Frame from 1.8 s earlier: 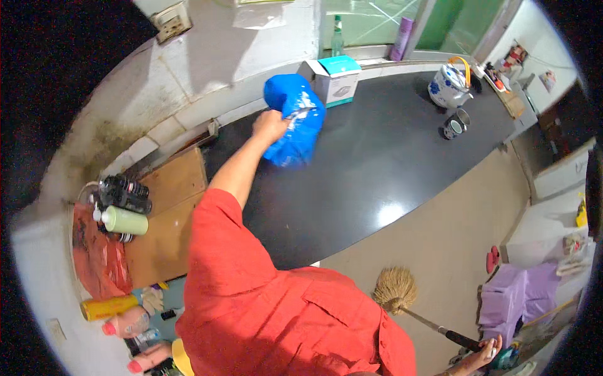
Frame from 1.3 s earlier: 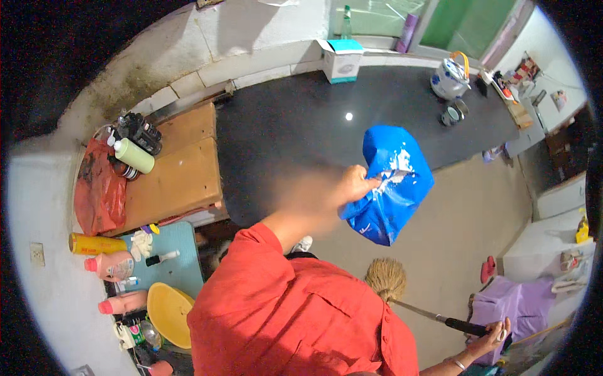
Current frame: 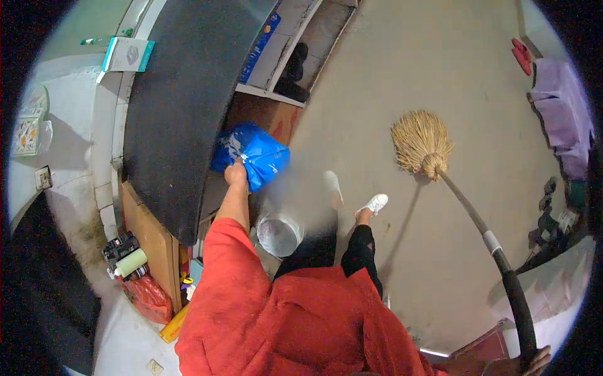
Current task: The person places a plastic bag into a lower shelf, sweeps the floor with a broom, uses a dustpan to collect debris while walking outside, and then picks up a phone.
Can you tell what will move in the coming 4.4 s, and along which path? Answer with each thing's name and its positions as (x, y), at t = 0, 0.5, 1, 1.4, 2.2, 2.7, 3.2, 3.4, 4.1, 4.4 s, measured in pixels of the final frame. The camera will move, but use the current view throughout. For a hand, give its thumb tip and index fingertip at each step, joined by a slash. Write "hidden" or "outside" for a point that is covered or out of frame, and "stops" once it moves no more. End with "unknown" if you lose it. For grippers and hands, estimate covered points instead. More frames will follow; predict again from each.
blue plastic bag: (254, 155) (252, 115) (254, 125) stops
long-handled straw broom: hidden hidden hidden (513, 262) (542, 262) (561, 295) (553, 320) (558, 320) hidden (566, 304)
left hand: (241, 156)/(239, 165) (240, 120)/(232, 123) (276, 145)/(259, 140) (355, 192)/(351, 174) (479, 283)/(490, 281) (500, 298)/(505, 300) (503, 329)/(503, 333) (511, 333)/(512, 336) (527, 326)/(530, 329) (539, 309)/(541, 308)

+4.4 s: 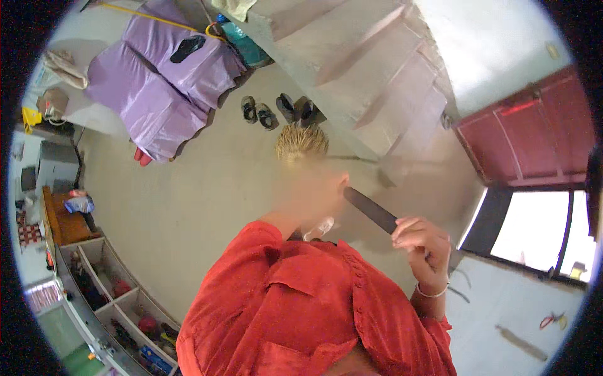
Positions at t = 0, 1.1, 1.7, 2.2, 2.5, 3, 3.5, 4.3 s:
long-handled straw broom: (302, 152) (219, 115) (209, 152) (192, 85) (166, 145) (136, 207) (108, 168) (74, 199)
left hand: (344, 193)/(342, 187) (295, 129)/(292, 122) (285, 124)/(281, 120) (245, 87)/(242, 83) (233, 120)/(229, 120) (180, 126)/(178, 128) (148, 134)/(145, 135) (97, 142)/(96, 143)
right hand: (412, 251)/(402, 247) (345, 74)/(340, 74) (320, 20)/(315, 23) (250, 27)/(249, 30) (205, 32)/(202, 41) (151, 32)/(147, 38) (113, 89)/(109, 93) (58, 94)/(58, 97)

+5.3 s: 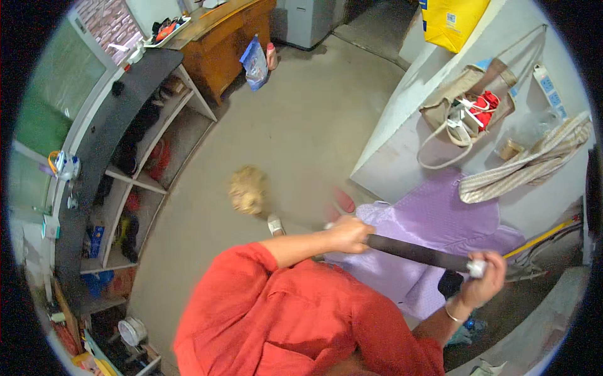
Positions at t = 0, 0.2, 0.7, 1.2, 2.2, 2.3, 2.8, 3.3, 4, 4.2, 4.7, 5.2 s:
long-handled straw broom: (252, 203) (301, 147) (231, 122) (167, 222) (139, 181) (133, 195) (127, 286) (105, 241) (103, 296) (92, 275) (126, 334) (106, 341)
left hand: (364, 245)/(367, 236) (364, 205)/(366, 201) (291, 153)/(290, 148) (225, 205)/(224, 204) (189, 154)/(186, 154) (183, 168)/(181, 168) (145, 210)/(145, 215) (128, 193)/(126, 194) (103, 218)/(103, 223) (102, 220)/(101, 223) (121, 283)/(122, 286) (86, 279)/(88, 284)
right hand: (485, 260)/(480, 253) (441, 239)/(436, 232) (298, 118)/(294, 116) (237, 139)/(232, 144) (165, 99)/(166, 102) (155, 111)/(158, 115) (118, 146)/(118, 153) (84, 164)/(88, 166) (69, 177)/(71, 179) (64, 192)/(65, 195) (76, 265)/(79, 267) (46, 259)/(49, 260)

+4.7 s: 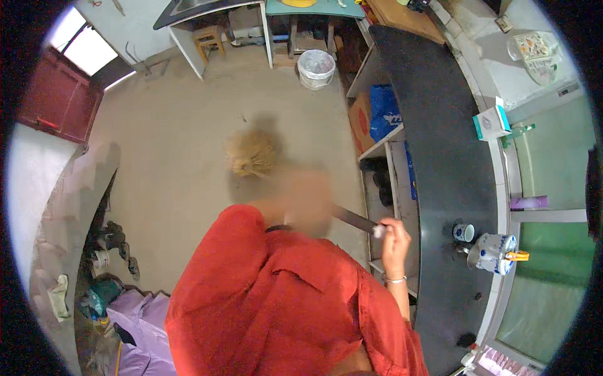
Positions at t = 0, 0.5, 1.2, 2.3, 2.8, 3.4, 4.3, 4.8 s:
long-handled straw broom: (254, 164) (274, 108) (265, 76) (199, 65) (201, 78) (229, 130) (149, 153) (121, 101)
left hand: (322, 212)/(321, 203) (378, 177)/(372, 167) (325, 118)/(327, 112) (259, 82)/(258, 78) (260, 63)/(251, 60) (248, 107)/(238, 103) (186, 118)/(178, 115) (163, 83)/(156, 80)
right hand: (394, 228)/(388, 225) (478, 200)/(468, 198) (386, 87)/(383, 89) (301, 34)/(296, 36) outside (208, 38)/(205, 43) (156, 63)/(156, 68) (137, 43)/(133, 47)

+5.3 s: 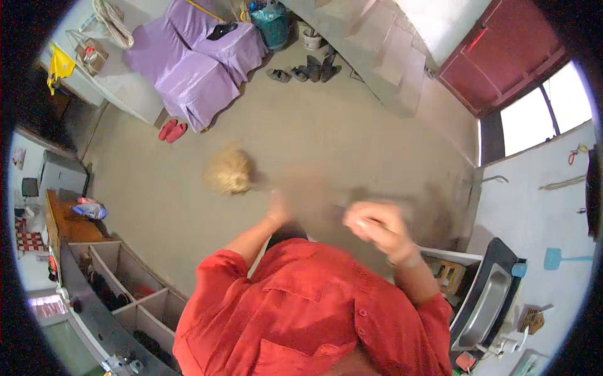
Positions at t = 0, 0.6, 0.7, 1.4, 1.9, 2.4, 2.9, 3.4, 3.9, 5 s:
long-handled straw broom: (240, 179) (282, 92) (310, 85) (344, 58) (404, 71) (408, 57) (427, 94) (405, 82) (390, 145) (360, 192)
left hand: (299, 207)/(303, 194) (342, 153)/(352, 141) (359, 151)/(369, 141) (360, 110)/(372, 103) (399, 137)/(412, 137) (399, 108)/(412, 110) (398, 142)/(410, 149) (366, 136)/(375, 142) (320, 193)/(328, 205) (288, 198)/(291, 201)
right hand: (358, 225)/(350, 228) (367, 99)/(358, 98) (375, 101)/(368, 97) (392, 86)/(387, 83) (434, 72)/(431, 65) (429, 63)/(426, 58) (428, 65)/(429, 61) (397, 66)/(399, 63) (287, 125)/(292, 131) (211, 188)/(220, 189)

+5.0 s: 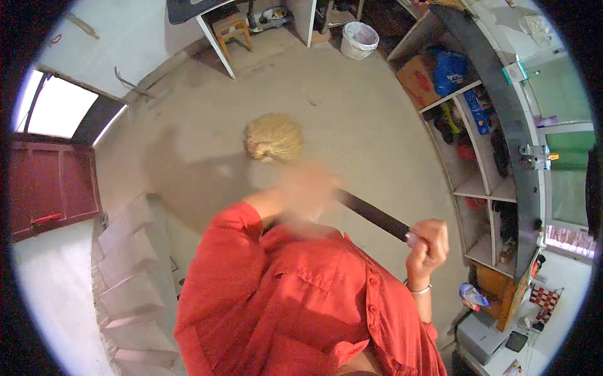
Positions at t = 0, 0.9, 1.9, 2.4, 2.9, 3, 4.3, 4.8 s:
long-handled straw broom: (271, 150) (237, 152) (236, 77) (321, 13) (353, 7) (331, 4) (152, 27) (112, 17)
left hand: (330, 194)/(330, 189) (357, 200)/(349, 194) (311, 109)/(310, 106) (391, 82)/(390, 76) (388, 58)/(386, 54) (381, 50)/(377, 47) (188, 51)/(185, 50) (159, 133)/(160, 139)
right hand: (423, 237)/(417, 232) (461, 218)/(457, 211) (411, 62)/(403, 61) (504, 54)/(502, 53) (431, 12)/(434, 13) outside/(429, 1) outside (129, 4)/(124, 2)

